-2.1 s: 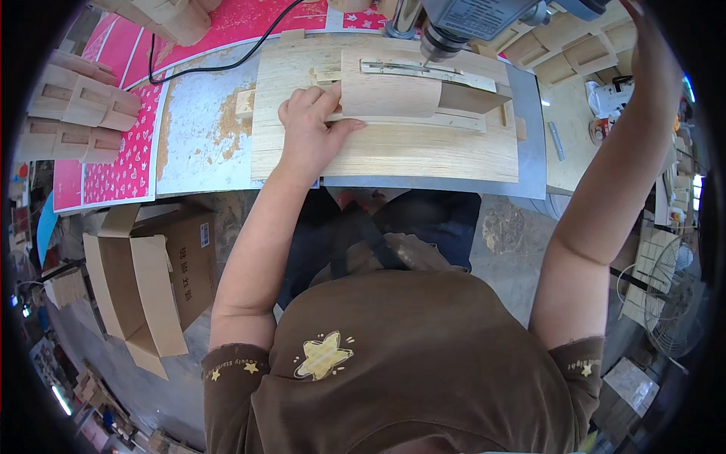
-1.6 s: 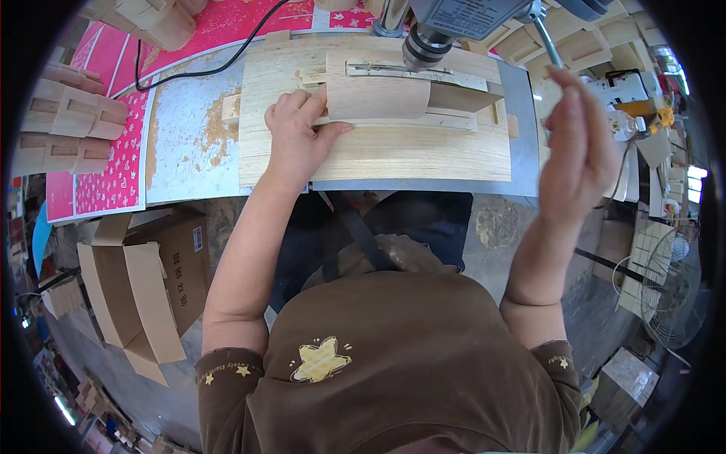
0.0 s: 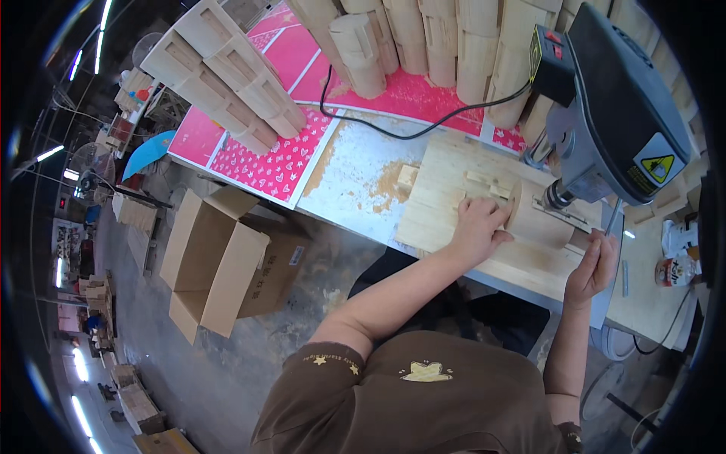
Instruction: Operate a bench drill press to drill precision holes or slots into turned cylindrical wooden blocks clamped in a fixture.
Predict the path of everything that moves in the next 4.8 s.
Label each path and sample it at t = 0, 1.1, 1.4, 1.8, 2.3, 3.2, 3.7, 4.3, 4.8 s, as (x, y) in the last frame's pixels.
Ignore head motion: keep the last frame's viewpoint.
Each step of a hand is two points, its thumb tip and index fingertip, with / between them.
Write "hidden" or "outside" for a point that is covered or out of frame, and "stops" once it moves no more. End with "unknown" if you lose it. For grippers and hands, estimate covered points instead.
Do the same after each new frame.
slotted wooden cylinder block: (540, 218) (497, 213) (367, 171) (290, 158) (268, 151) (267, 145) stops
slotted wooden cylinder block: (355, 41) (355, 41) (355, 41) (355, 41) (355, 41) (352, 42) (454, 229) (508, 254) (523, 241)
wooden sliding jig with slotted guide: (579, 236) (546, 243) (527, 262) (519, 264) (520, 266) (517, 273) (524, 264) (539, 267) (557, 257)
left hand: (509, 240)/(512, 206) (473, 230)/(465, 204) (337, 140)/(346, 147) (278, 150)/(272, 146) (272, 152)/(257, 144) (369, 49)/(335, 43) (455, 218)/(457, 190) (512, 200)/(506, 201) (502, 265)/(492, 226)
right hand: (600, 243)/(596, 232) (578, 251)/(585, 236) (565, 269)/(573, 253) (558, 274)/(568, 255) (557, 279)/(569, 260) (550, 288)/(562, 269) (553, 275)/(563, 256) (546, 269)/(559, 249) (562, 260)/(576, 240)

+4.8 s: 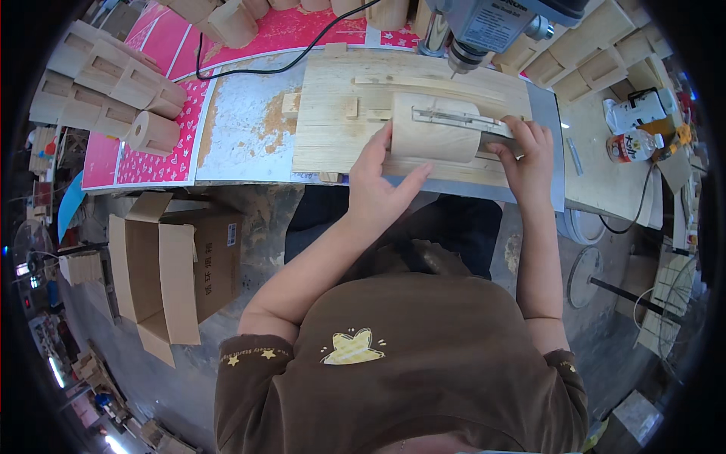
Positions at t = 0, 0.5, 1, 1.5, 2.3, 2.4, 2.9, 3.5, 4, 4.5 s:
slotted wooden cylinder block: (436, 128) (423, 99) (421, 99) (415, 98) (427, 106) (448, 107) (447, 103) (443, 104) (450, 104) (349, 122)
wooden sliding jig with slotted guide: (485, 141) (476, 108) (483, 114) (480, 110) (487, 118) (506, 121) (504, 116) (503, 115) (507, 117) (469, 129)
metal drill press feed lever: hidden hidden hidden (552, 47) (566, 21) (565, 27) (555, 60) (567, 40) hidden hidden
left hand: (422, 164)/(396, 125) (398, 139)/(383, 100) (391, 137)/(382, 102) (389, 135)/(379, 101) (397, 137)/(392, 105) (409, 136)/(404, 104) (412, 135)/(405, 104) (412, 136)/(401, 105) (427, 130)/(408, 96) (329, 142)/(317, 125)
right hand: (494, 145)/(504, 120) (487, 112)/(495, 84) unknown

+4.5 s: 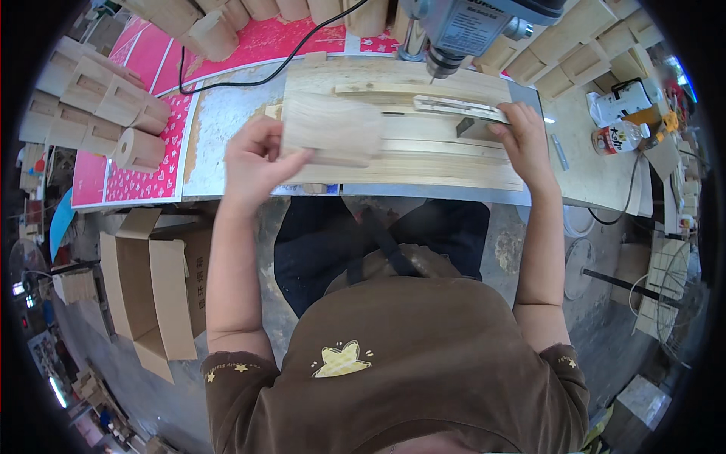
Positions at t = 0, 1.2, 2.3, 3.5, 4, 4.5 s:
slotted wooden cylinder block: (331, 131) (423, 101) (402, 103) (434, 106) stops
wooden sliding jig with slotted guide: (451, 131) (473, 110) (467, 113) (494, 117) (485, 116) (496, 117)
metal drill press feed lever: hidden hidden (540, 56) (548, 46) (521, 66) hidden
left hand: (312, 152)/(299, 135) (397, 145)/(381, 102) (375, 137)/(364, 105) (400, 137)/(391, 104) (402, 137)/(396, 104) (413, 139)/(397, 109)
right hand: (490, 127)/(496, 111) (477, 114)/(483, 89) (561, 79)/(554, 68) (581, 49)/(560, 47) (509, 101)/(503, 92) unknown

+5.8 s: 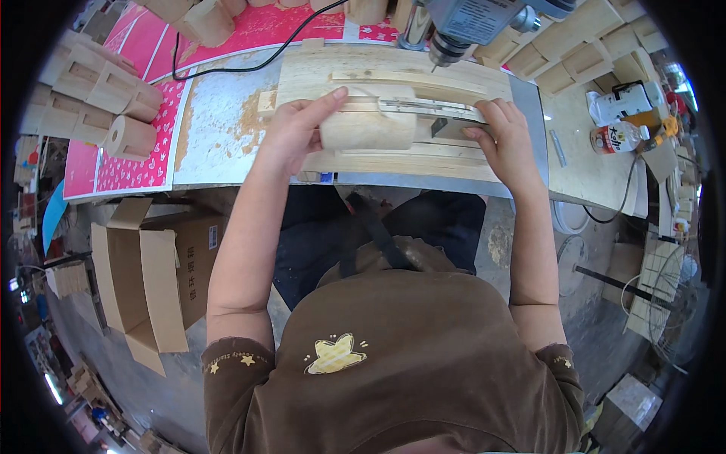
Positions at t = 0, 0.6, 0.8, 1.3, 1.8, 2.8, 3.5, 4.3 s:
slotted wooden cylinder block: (368, 120) (413, 107) (409, 92) (400, 91) (402, 92) (435, 97) stops
wooden sliding jig with slotted guide: (437, 129) (466, 120) (462, 101) (466, 104) (470, 105) (497, 111) (488, 108) (492, 107)
metal drill press feed lever: hidden hidden hidden hidden (549, 47) hidden (528, 58) hidden
left hand: (339, 86)/(337, 111) (388, 160)/(368, 111) (388, 133)/(367, 86) (376, 126)/(358, 91) (378, 127)/(361, 89) (406, 128)/(396, 85) (407, 125)/(392, 85) (409, 124)/(389, 90)
right hand: (470, 130)/(477, 108) (476, 123)/(484, 100) (471, 104)/(477, 79) unknown

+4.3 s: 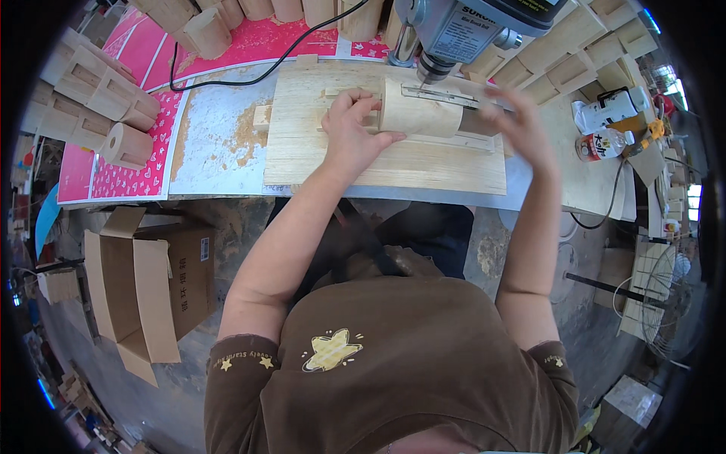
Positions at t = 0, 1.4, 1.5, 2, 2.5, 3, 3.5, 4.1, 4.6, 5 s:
slotted wooden cylinder block: (421, 108) (147, 136) (107, 134) (95, 138) stops
slotted wooden cylinder block: (208, 34) (208, 34) (208, 34) (208, 34) (209, 32) (219, 51) (323, 152) (377, 149) (403, 116) (391, 106)
wooden sliding jig with slotted guide: (476, 120) (419, 163) (420, 160) (417, 159) (419, 173) (414, 174) (412, 154) (433, 155) (454, 128) (447, 116)
left hand: (397, 138)/(379, 106) (167, 141)/(130, 152) (122, 133)/(90, 157) (141, 124)/(104, 154) (239, 28)/(197, 42) (223, 51)/(200, 52) (329, 143)/(322, 115) (371, 80)/(371, 88) (378, 140)/(358, 112) (362, 144)/(354, 105)
right hand: (490, 97)/(493, 84) (472, 167)/(471, 145) (473, 168)/(471, 147) (471, 169)/(471, 148) (471, 182)/(472, 159) (467, 186)/(469, 161) (462, 154)/(458, 133) (453, 153)/(451, 132) (466, 129)/(469, 107) (458, 113)/(462, 90)

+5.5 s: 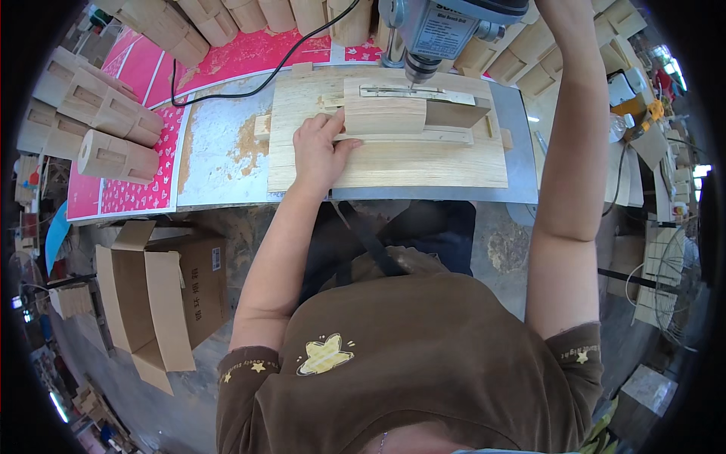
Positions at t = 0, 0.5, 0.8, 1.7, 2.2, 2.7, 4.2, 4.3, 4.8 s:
slotted wooden cylinder block: (385, 107) (383, 110) (383, 110) (414, 109) (410, 108) (413, 108) (392, 137) (395, 116) (385, 107)
wooden sliding jig with slotted guide: (448, 115) (446, 115) (445, 116) (472, 117) (469, 115) (471, 116) (443, 144) (444, 123) (443, 114)
metal drill press feed lever: hidden (503, 57) (493, 66) (505, 56) (517, 43) hidden hidden hidden hidden
left hand: (357, 144)/(348, 111) (354, 144)/(347, 110) (355, 144)/(347, 110) (382, 142)/(374, 110) (383, 145)/(374, 111) (394, 141)/(379, 114) (368, 149)/(344, 131) (378, 166)/(357, 121) (361, 146)/(346, 112)
right hand: outside (505, 91)/(500, 86) (478, 101)/(478, 93) (513, 87)/(504, 86) (553, 41)/(542, 33) (482, 76)/(484, 55) (450, 142)/(455, 116) (450, 125)/(456, 100) (452, 102)/(462, 79)

